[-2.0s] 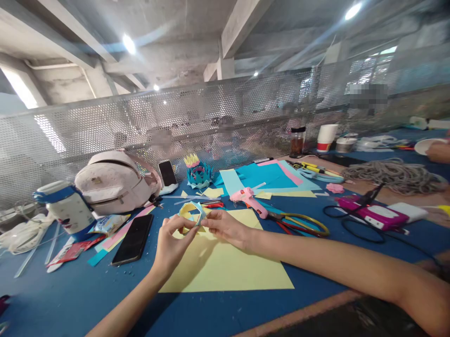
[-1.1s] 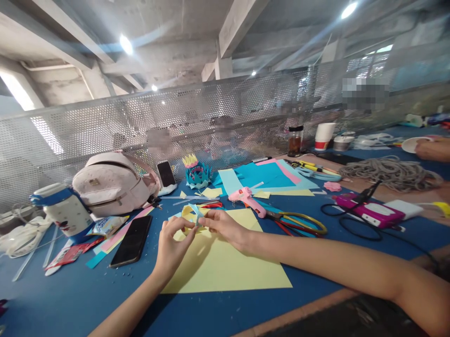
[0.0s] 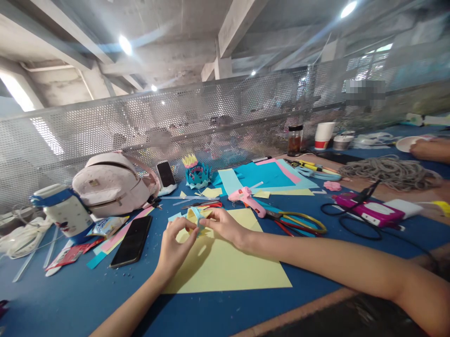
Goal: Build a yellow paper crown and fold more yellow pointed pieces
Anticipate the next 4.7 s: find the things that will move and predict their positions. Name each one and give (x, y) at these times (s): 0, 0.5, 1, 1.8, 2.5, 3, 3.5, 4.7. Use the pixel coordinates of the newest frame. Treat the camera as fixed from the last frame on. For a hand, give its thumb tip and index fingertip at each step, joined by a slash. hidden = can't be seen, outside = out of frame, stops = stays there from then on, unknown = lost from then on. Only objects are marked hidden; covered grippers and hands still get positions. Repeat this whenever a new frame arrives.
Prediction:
yellow paper crown with blue band: (196, 218) (198, 216) (196, 219) (195, 221) (194, 225) (192, 223) (195, 232) (204, 228)
left hand: (196, 228)/(195, 234) (197, 225)/(194, 227) (191, 222)/(191, 218) (185, 218)/(187, 215) (185, 217)/(189, 216) (181, 213)/(187, 219) (186, 215)/(187, 233) (196, 225)/(199, 227)
right hand: (196, 221)/(196, 223) (197, 222)/(198, 222) (196, 225)/(192, 220) (197, 225)/(200, 226) (202, 217)/(203, 225) (203, 213)/(198, 213) (201, 218)/(206, 227) (209, 207)/(205, 208)

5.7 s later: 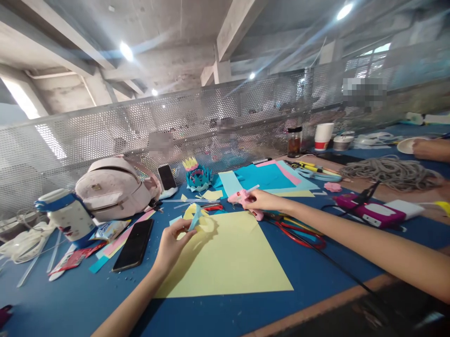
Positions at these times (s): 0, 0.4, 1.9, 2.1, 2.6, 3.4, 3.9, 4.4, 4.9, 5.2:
yellow paper crown with blue band: (196, 218) (194, 219) (188, 211) stops
pink hot glue gun: (243, 198) (243, 184) (226, 206) (226, 206) (226, 205) (227, 206) (228, 204) (227, 208) stops
right hand: (241, 207)/(248, 210) (236, 191)/(240, 199) (224, 213)/(233, 220) (225, 213)/(232, 220) (224, 213)/(232, 220) (226, 213)/(235, 219) (226, 211)/(232, 217) (225, 215)/(232, 222) (225, 217)/(235, 222) (225, 218)/(235, 224)

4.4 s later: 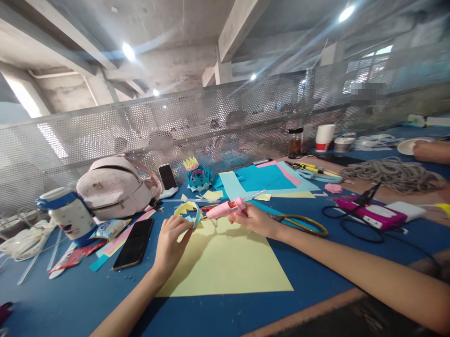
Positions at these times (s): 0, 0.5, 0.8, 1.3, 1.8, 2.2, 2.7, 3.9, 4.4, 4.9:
yellow paper crown with blue band: (188, 213) (189, 213) (188, 214) (193, 217) (196, 220) (195, 220) stops
pink hot glue gun: (228, 208) (228, 209) (227, 209) (233, 199) (228, 207) stops
right hand: (226, 215)/(233, 222) (226, 217)/(236, 223) (226, 218)/(236, 224) (230, 206)/(233, 216) (226, 215)/(233, 221) (227, 215)/(234, 222) (225, 216)/(235, 223) stops

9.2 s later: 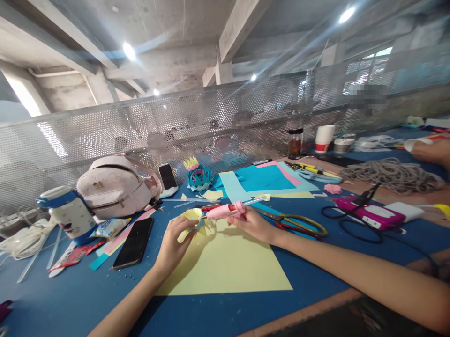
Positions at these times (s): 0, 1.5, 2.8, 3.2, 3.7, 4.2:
pink hot glue gun: (227, 211) (233, 199) stops
left hand: (195, 228)/(200, 225) (186, 217)/(189, 216) (185, 217)/(188, 216) (186, 219)/(188, 216) (188, 219)/(191, 218) (185, 218)/(189, 221)
right hand: (225, 218)/(233, 225) (231, 203)/(232, 214) stops

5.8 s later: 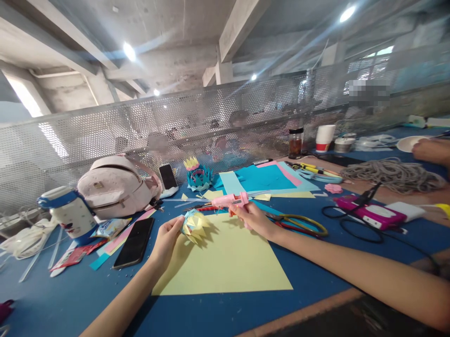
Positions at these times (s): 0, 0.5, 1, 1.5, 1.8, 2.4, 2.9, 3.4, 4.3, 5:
yellow paper crown with blue band: (195, 226) (194, 221) (191, 219) (191, 216) (192, 217) (189, 217) (186, 216) (181, 211) (185, 213) (191, 218)
pink hot glue gun: (231, 200) (231, 200) (231, 200) (231, 200) (231, 200) (231, 200) (231, 200) (231, 200) (229, 212) (226, 221)
left hand: (186, 216)/(190, 229) (185, 217)/(189, 221) (184, 216)/(191, 222) (188, 218)/(193, 218) (187, 218)/(192, 218) (182, 214)/(187, 214) (177, 212)/(182, 210) (180, 215)/(176, 203) (185, 214)/(188, 205) (187, 215)/(195, 219)
right hand: (230, 204)/(232, 216) (229, 204)/(232, 216) (230, 204)/(232, 216) (230, 204)/(232, 216) (230, 204)/(232, 216) (230, 205)/(232, 216) (230, 205)/(232, 216) (230, 204)/(232, 216) (227, 218)/(232, 221) (225, 225)/(235, 228)

